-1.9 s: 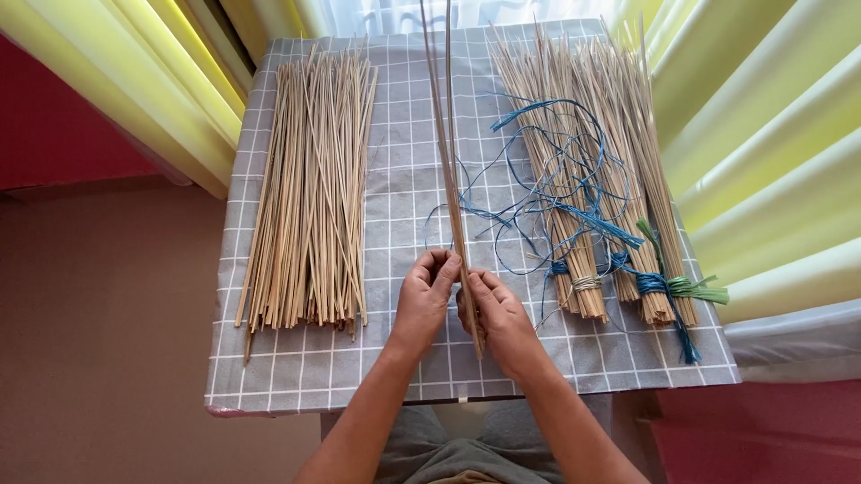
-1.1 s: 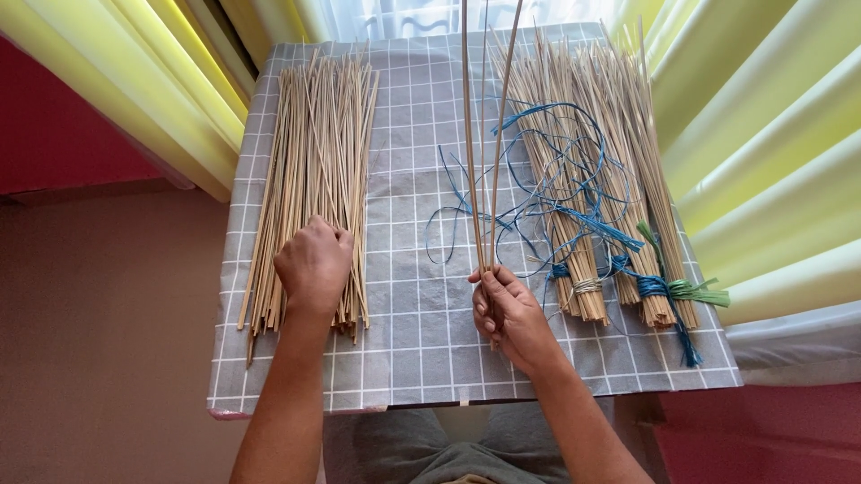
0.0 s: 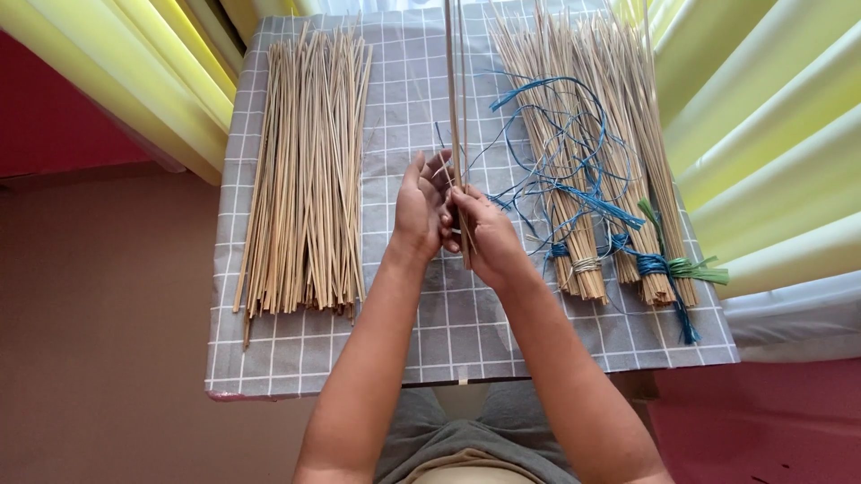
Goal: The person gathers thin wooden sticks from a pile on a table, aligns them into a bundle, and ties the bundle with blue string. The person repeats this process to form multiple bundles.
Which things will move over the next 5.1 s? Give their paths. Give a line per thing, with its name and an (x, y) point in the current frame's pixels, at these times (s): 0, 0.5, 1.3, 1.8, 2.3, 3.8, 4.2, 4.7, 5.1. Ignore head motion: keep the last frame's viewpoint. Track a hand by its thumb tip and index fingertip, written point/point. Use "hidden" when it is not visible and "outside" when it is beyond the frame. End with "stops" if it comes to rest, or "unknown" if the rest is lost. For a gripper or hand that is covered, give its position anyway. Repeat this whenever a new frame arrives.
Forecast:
untied bunch of thin wooden sticks: (457, 141) (458, 147) (460, 164) (476, 180) (489, 193) (500, 191) (501, 195) (500, 196) (480, 191)
left hand: (421, 151)/(450, 153) (451, 156)/(455, 144) (467, 230)/(466, 202) (370, 223)/(363, 222) (347, 234)/(333, 244) (445, 260)/(440, 258) (354, 232)/(332, 240) (367, 236)/(360, 246) (441, 283)/(443, 284)
right hand: (455, 188)/(447, 200) (458, 206)/(451, 211) (463, 261)/(449, 252) (488, 266)/(466, 262) (493, 274)/(468, 265) (491, 266)/(475, 267) (493, 271)/(476, 276) (493, 274)/(477, 278) (465, 269)/(447, 265)

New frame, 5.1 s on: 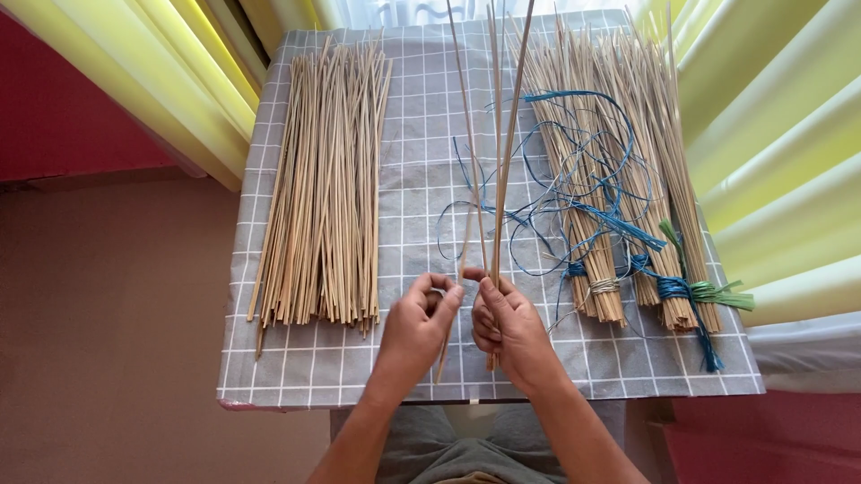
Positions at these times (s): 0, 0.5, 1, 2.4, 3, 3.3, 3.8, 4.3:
untied bunch of thin wooden sticks: (499, 202) (512, 196) (498, 208) (473, 200) (365, 163) (371, 157) (405, 185) (448, 221)
left hand: (459, 292)/(461, 293) (334, 239)/(325, 235) (324, 232)/(314, 241) (461, 249)/(458, 246) (348, 171)/(398, 172) (378, 186)/(413, 208) (406, 210)/(437, 227) (466, 220)/(465, 209)
right hand: (483, 278)/(464, 274) (500, 282)/(484, 293) (492, 280)/(478, 286) (476, 280)/(458, 282) (509, 287)/(469, 290) (496, 293)/(479, 300) (558, 173)/(591, 134) (571, 172)/(577, 156)

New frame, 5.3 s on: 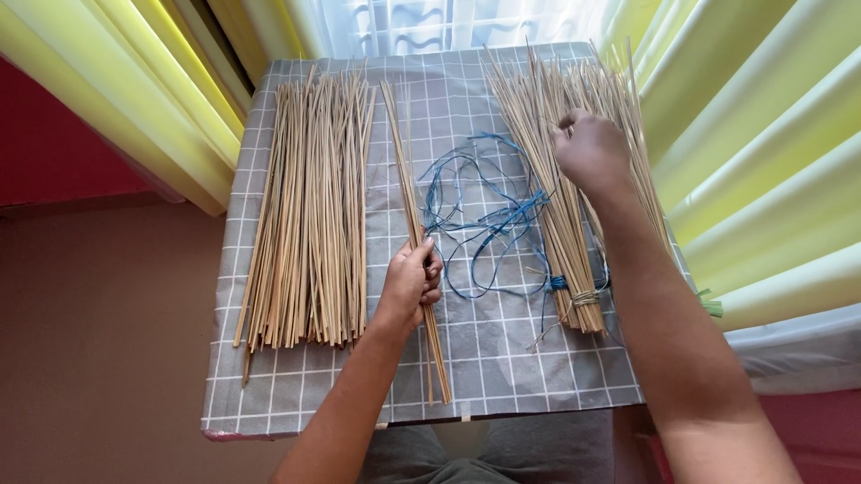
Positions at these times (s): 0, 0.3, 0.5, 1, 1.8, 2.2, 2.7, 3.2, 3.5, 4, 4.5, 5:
untied bunch of thin wooden sticks: (417, 242) (420, 246) (421, 247) (415, 255) (406, 306) (415, 321) (483, 328) (489, 328) (489, 327) stops
stick bundle tied with white string: (553, 202) (553, 202) (553, 202) (553, 202) (553, 202) (553, 202) (553, 202) (562, 216) (564, 214) (563, 193) (559, 166) (561, 162)
stick bundle tied with blue string: (605, 178) (605, 178) (605, 178) (605, 178) (605, 178) (605, 178) (605, 178) (621, 214) (619, 211) (609, 191) (605, 163) (600, 167)
stick bundle tied with green string: (647, 199) (647, 199) (647, 199) (647, 199) (647, 199) (647, 199) (647, 199) (651, 213) (648, 211) (637, 191) (631, 166) (630, 170)
left hand: (430, 240)/(436, 240) (435, 242)/(438, 253) (435, 244)/(435, 254) (427, 251)/(437, 245) (418, 306)/(429, 317) (425, 315)/(435, 326) (498, 340)/(511, 368) (504, 343)/(511, 368) (504, 344)/(510, 371) (509, 349)/(514, 373) (512, 351)/(517, 376) (508, 342)/(522, 370)
right hand: (549, 140)/(556, 136) (541, 134)/(541, 128) (524, 123)/(522, 121) (458, 137)/(451, 122) (490, 405)/(477, 371) (554, 359)/(548, 339) (556, 272)/(612, 231) (553, 264)/(597, 237) (553, 263)/(593, 234) (557, 238)/(591, 216) (547, 205)/(586, 185) (565, 194)/(587, 170)

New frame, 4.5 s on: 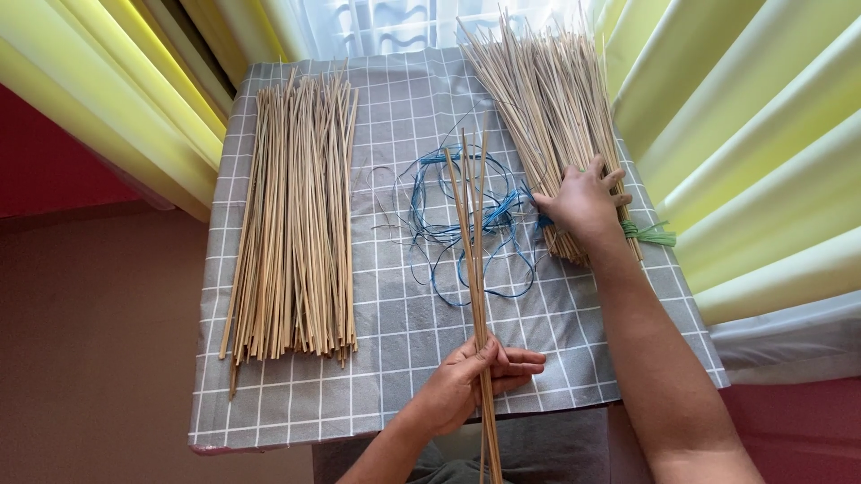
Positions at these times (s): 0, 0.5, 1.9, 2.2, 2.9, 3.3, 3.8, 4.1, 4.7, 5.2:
untied bunch of thin wooden sticks: (479, 309) (475, 310) (468, 313) (469, 317) (396, 245) (399, 200) (417, 227) (458, 229) (468, 216) (430, 208)
stick bundle tied with white string: (541, 153) (541, 149) (536, 141) (532, 138) (528, 153) stops
left hand: (495, 339)/(501, 363) (491, 330)/(505, 357) (485, 341)/(496, 362) (486, 341)/(499, 363) (420, 258)/(434, 273) (395, 229)/(434, 244) (423, 250)/(443, 268) (315, 260)/(310, 266) (302, 269)/(303, 280) (420, 316)/(414, 324)
right hand: (530, 193)/(569, 172) (545, 181)/(567, 156) (518, 157)/(528, 141) (524, 164)/(523, 168) (494, 380)/(458, 392) (495, 327)/(468, 333) (445, 337)/(437, 352) (476, 293)/(456, 310) (478, 283)/(462, 301) (418, 287)/(408, 301)

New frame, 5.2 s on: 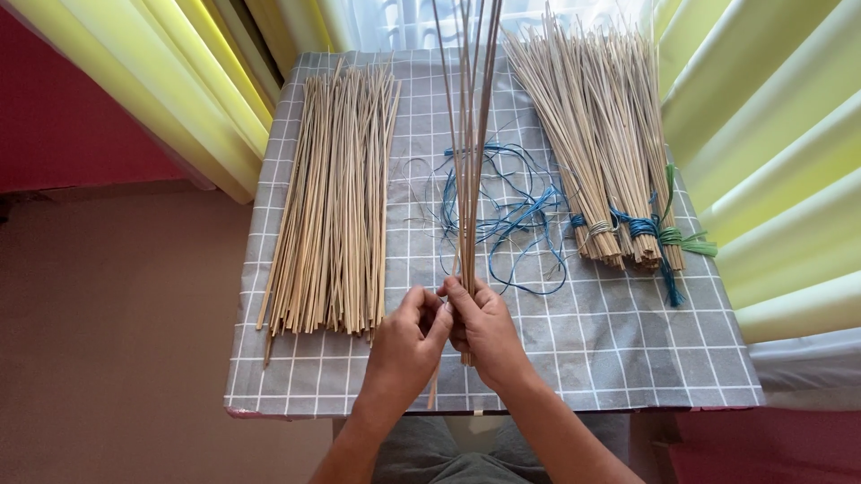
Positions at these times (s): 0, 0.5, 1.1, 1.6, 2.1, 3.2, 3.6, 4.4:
untied bunch of thin wooden sticks: (468, 202) (517, 206) (509, 213) (477, 213) (534, 209) (503, 194) (496, 209) (500, 209)
left hand: (451, 307)/(444, 315) (356, 266)/(339, 272) (343, 259)/(340, 271) (411, 302)/(417, 312) (339, 195)/(335, 198) (423, 103)/(424, 113) (379, 197)/(365, 210) (403, 238)/(415, 245)
right hand: (450, 279)/(439, 292) (505, 273)/(491, 295) (499, 282)/(486, 303) (455, 285)/(435, 286) (505, 286)/(491, 300) (480, 255)/(450, 257) (483, 285)/(472, 299) (464, 280)/(445, 283)

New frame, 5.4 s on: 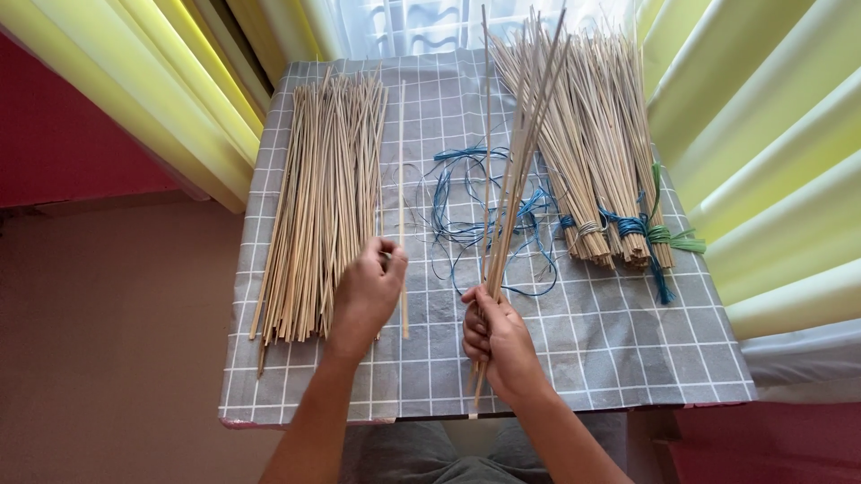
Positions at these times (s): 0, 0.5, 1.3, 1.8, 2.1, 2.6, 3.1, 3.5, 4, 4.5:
untied bunch of thin wooden sticks: (507, 222) (473, 216) (511, 218) (507, 216) (513, 211) (517, 209) (503, 208) (509, 212) (522, 220) (520, 214)
left hand: (402, 253)/(401, 259) (446, 279)/(450, 279) (340, 282)/(321, 293) (330, 292)/(325, 307) (321, 309)/(323, 325) (378, 347)/(381, 361) (486, 333)/(478, 334) (342, 273)/(325, 273) (325, 303)/(322, 316) (432, 348)/(430, 353)
right hand: (481, 289)/(469, 303) (464, 297)/(458, 306) (494, 291)/(479, 301) (491, 291)/(476, 299) (491, 288)/(479, 301) (496, 283)/(484, 295) (486, 286)/(477, 298) (493, 294)/(485, 309) (502, 287)/(490, 303) (498, 289)/(469, 293)

